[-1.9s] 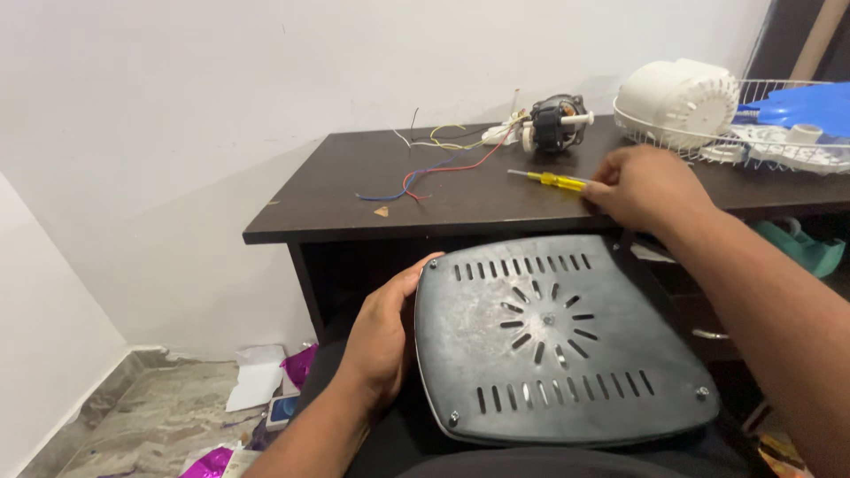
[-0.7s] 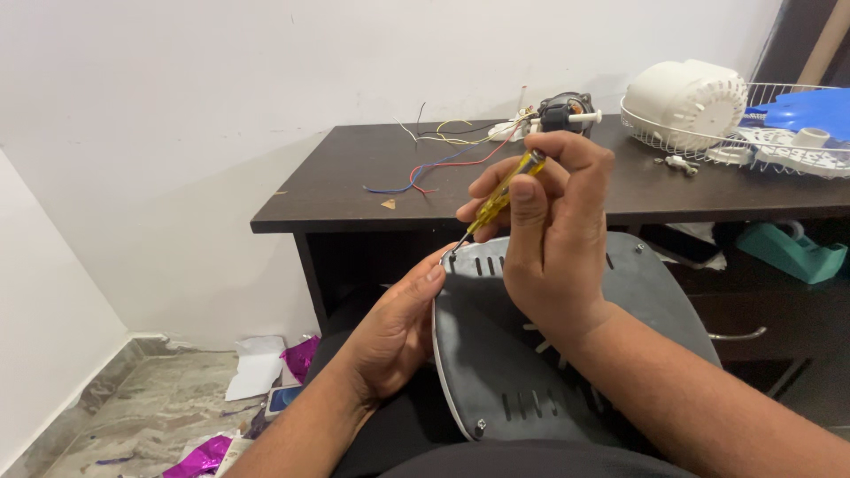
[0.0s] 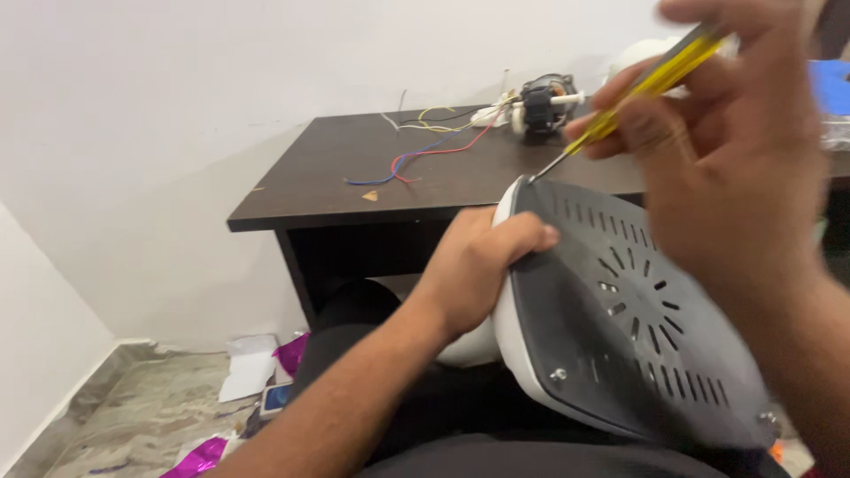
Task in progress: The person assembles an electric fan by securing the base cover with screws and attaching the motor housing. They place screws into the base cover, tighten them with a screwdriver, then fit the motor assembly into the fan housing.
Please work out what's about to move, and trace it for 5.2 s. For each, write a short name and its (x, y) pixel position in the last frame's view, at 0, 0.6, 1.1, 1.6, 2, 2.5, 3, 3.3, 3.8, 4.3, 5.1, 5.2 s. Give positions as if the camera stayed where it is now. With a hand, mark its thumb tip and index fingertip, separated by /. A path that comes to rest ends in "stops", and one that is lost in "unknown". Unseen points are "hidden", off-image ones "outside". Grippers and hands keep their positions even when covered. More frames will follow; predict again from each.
fan base with black vented cover: (622, 308) (519, 299) (521, 299) (517, 304) (515, 301) (514, 296) (512, 298) (516, 299) stops
yellow screwdriver: (630, 102) (566, 122) (553, 116) (553, 111) (558, 103) (555, 107) (556, 112) (552, 119) (549, 122) (548, 120) (533, 137) (529, 140)
left hand: (547, 231)/(546, 247) (461, 183)/(458, 203) (453, 212)/(485, 169) (453, 222)/(489, 163) (441, 210)/(495, 165) (443, 209)/(494, 165) (442, 209)/(492, 163) (444, 208)/(496, 169) stops
right hand: (632, 90)/(658, 41) (571, 111)/(580, 105) (570, 106)/(590, 116) (549, 96)/(579, 97) (536, 95)/(562, 104) (536, 105)/(570, 117) (543, 111)/(566, 116) (538, 121)/(560, 108) (541, 114)/(570, 134) (537, 122)/(549, 118) (527, 136)/(540, 139) (523, 131)/(560, 160)

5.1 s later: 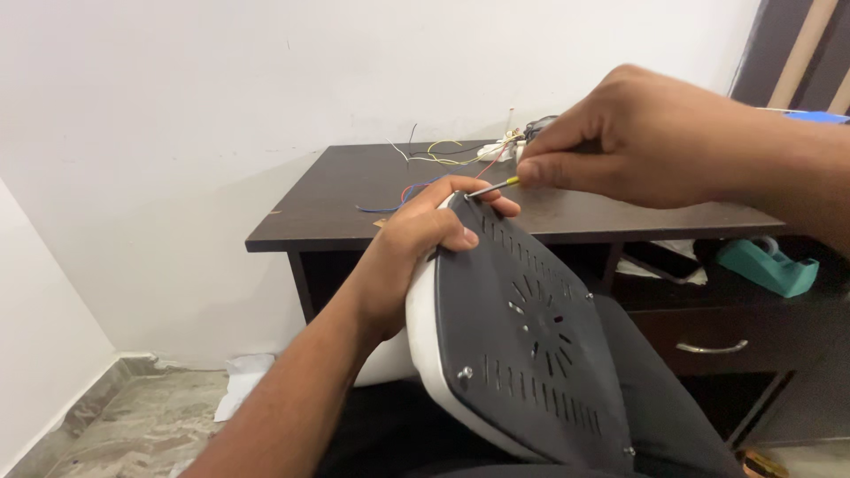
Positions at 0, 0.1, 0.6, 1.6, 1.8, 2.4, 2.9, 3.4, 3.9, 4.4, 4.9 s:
yellow screwdriver: (538, 174) (534, 177) (534, 165) (539, 170) (529, 170) (542, 168) (527, 172) (535, 180) (631, 320) (633, 320) (596, 335)
left hand: (458, 238)/(504, 205) (460, 240)/(503, 203) (452, 244)/(495, 191) (455, 238)/(499, 204) (457, 240)/(498, 207) (458, 240)/(502, 206) (456, 248)/(501, 212) (463, 249)/(501, 212) (461, 221)/(489, 191) (460, 222)/(480, 194) (458, 223)/(482, 195)
right hand: (533, 174)/(544, 176) (529, 169)/(563, 197) (544, 185)/(529, 166) (532, 198)/(521, 182) (519, 176)/(524, 177) (542, 194)/(535, 182) (545, 179)/(508, 175) (512, 167)/(538, 200) (602, 352)/(591, 314) (606, 354)/(588, 309) (608, 353)/(628, 340)

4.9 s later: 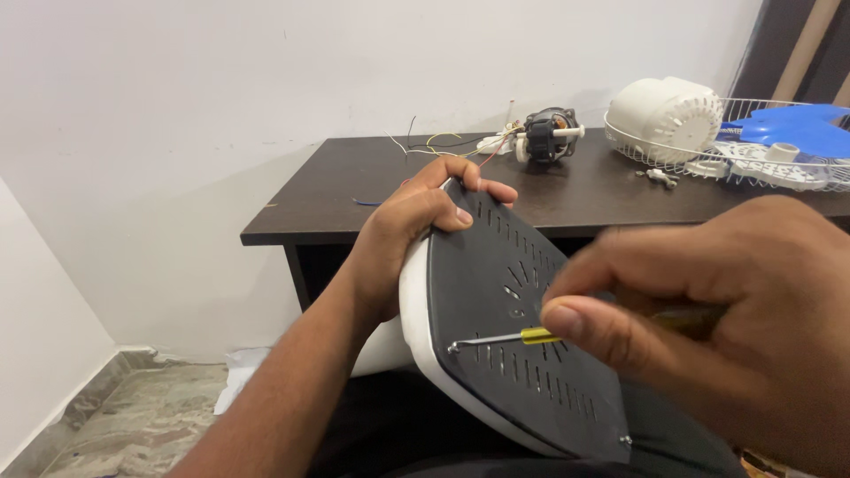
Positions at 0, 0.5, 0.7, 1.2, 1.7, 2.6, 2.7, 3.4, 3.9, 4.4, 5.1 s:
yellow screwdriver: (591, 328) (604, 322) (618, 309) (623, 305) (606, 300) (582, 329) (589, 329) (577, 334) (557, 324) (595, 322) (587, 342)
left hand: (453, 216)/(477, 188) (457, 224)/(486, 212) (454, 223)/(482, 208) (455, 220)/(483, 196) (456, 222)/(482, 194) (455, 221)/(484, 197) (454, 220)/(485, 199) (455, 217)/(485, 198) (456, 218)/(484, 197) (459, 220)/(487, 192) (454, 225)/(484, 200)
right hand: (603, 346)/(623, 334) (597, 335)/(590, 303) (596, 318)/(614, 270) (590, 297)/(606, 279) (587, 303)/(615, 292) (574, 317)/(597, 336) (599, 334)/(631, 349) (575, 348)/(573, 337) (596, 342)/(555, 312) (576, 359)/(594, 318) (568, 367)/(591, 339)

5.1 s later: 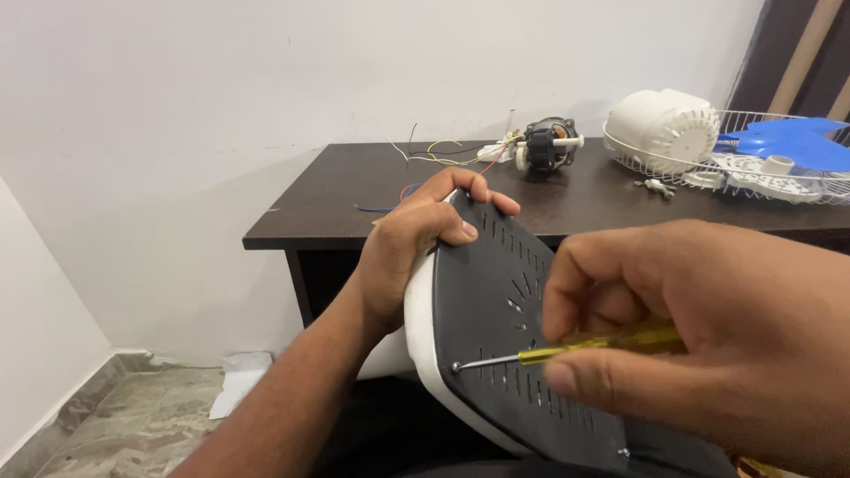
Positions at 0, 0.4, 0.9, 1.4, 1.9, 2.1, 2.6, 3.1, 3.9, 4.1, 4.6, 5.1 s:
fan base with black vented cover: (514, 327) (515, 328) (511, 330) (512, 328) (506, 327) (511, 329) (511, 328) (504, 324) (507, 326) (511, 324) (534, 296) (538, 297)
yellow screwdriver: (584, 348) (526, 365) (583, 374) (517, 377) (567, 383) (567, 389) (517, 388) (556, 397) (523, 387) (536, 394) (812, 296) (709, 348)
left hand: (453, 230)/(484, 206) (462, 238)/(487, 233) (465, 248)/(468, 262) (468, 248)/(468, 266) (467, 255)/(462, 266) (469, 253)/(461, 267) (465, 256)/(460, 269) (463, 253)/(456, 269) (465, 253)/(469, 258) (466, 252)/(471, 239) (419, 226)/(439, 179) (408, 247)/(419, 194)
right hand: (565, 373)/(589, 344) (576, 404)/(525, 364) (576, 396)/(577, 353) (590, 419)/(522, 360) (550, 352)/(572, 404) (580, 399)/(577, 368) (567, 435)/(527, 385) (526, 356)/(533, 385) (521, 384)/(527, 411) (522, 369)/(531, 420) (787, 300)/(750, 313) (701, 356)/(689, 367)

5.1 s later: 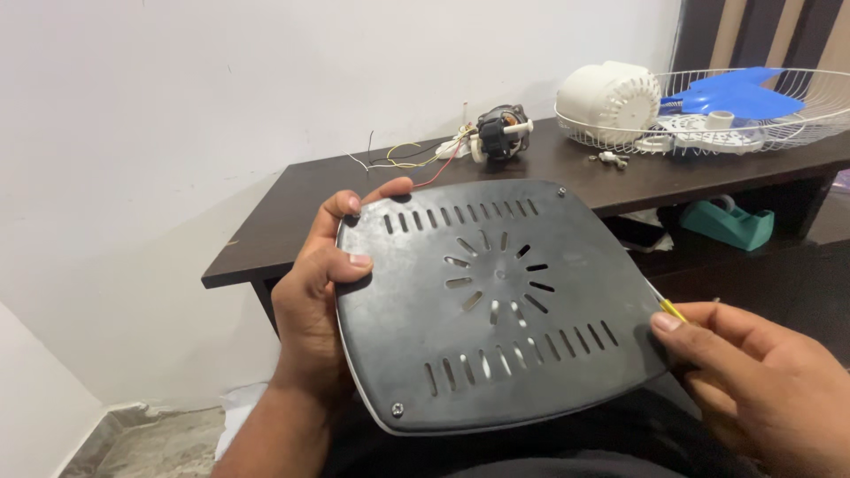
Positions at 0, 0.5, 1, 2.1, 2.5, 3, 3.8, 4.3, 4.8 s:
fan base with black vented cover: (499, 295) (488, 337) (482, 344) (401, 368) (401, 367) (403, 361) stops
yellow screwdriver: (677, 315) (657, 349) (645, 356) (573, 297) (513, 236) (525, 261) (523, 246) (517, 242) (513, 244)
left hand: (352, 271)/(357, 215) (391, 291)/(399, 281) (511, 252)/(468, 268) (443, 229)/(489, 245) (451, 222)/(475, 250) (452, 224)/(468, 252) stops
right hand: (670, 325)/(663, 336) (624, 356)/(641, 358) (611, 371)/(633, 379) (590, 281)/(568, 296) (499, 220)/(514, 225) (518, 250)/(527, 258) (524, 246)/(532, 259) (527, 242)/(536, 242) (510, 239)/(535, 230)

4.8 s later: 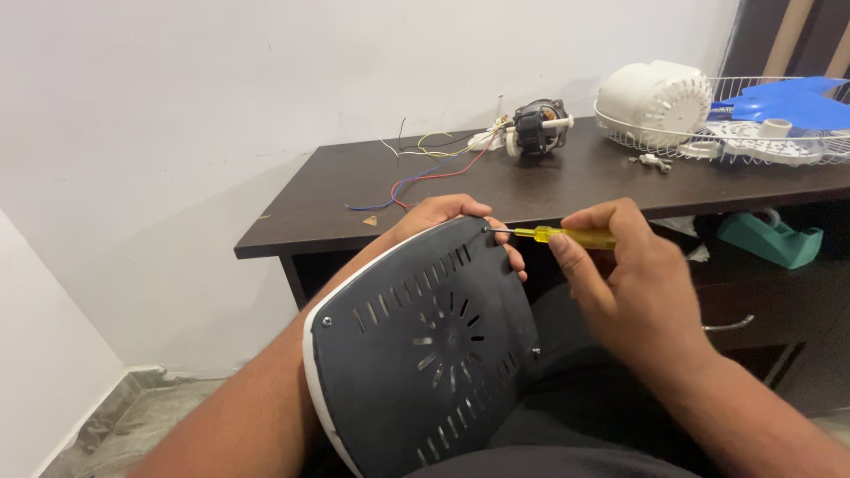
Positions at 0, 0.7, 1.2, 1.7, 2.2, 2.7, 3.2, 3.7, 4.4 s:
fan base with black vented cover: (430, 343) (430, 344) (430, 341) (429, 346) (427, 352) (424, 347) (415, 343) (412, 343) (409, 348)
yellow screwdriver: (555, 235) (545, 224) (546, 217) (541, 222) (511, 236) (562, 276) (592, 352) (582, 351) (578, 349)
left hand: (484, 213)/(502, 242) (484, 216)/(499, 244) (482, 212)/(500, 241) (482, 214)/(497, 241) (483, 214)/(497, 251) (470, 214)/(486, 240) (449, 212)/(464, 235) (445, 209)/(465, 234) (441, 213)/(460, 237)
right hand: (553, 230)/(578, 223) (545, 219)/(565, 208) (535, 212)/(554, 206) (520, 228)/(534, 215) (513, 228)/(511, 239) (571, 264)/(555, 280) (579, 360)/(582, 347) (574, 361)/(573, 338) (580, 359)/(592, 341)

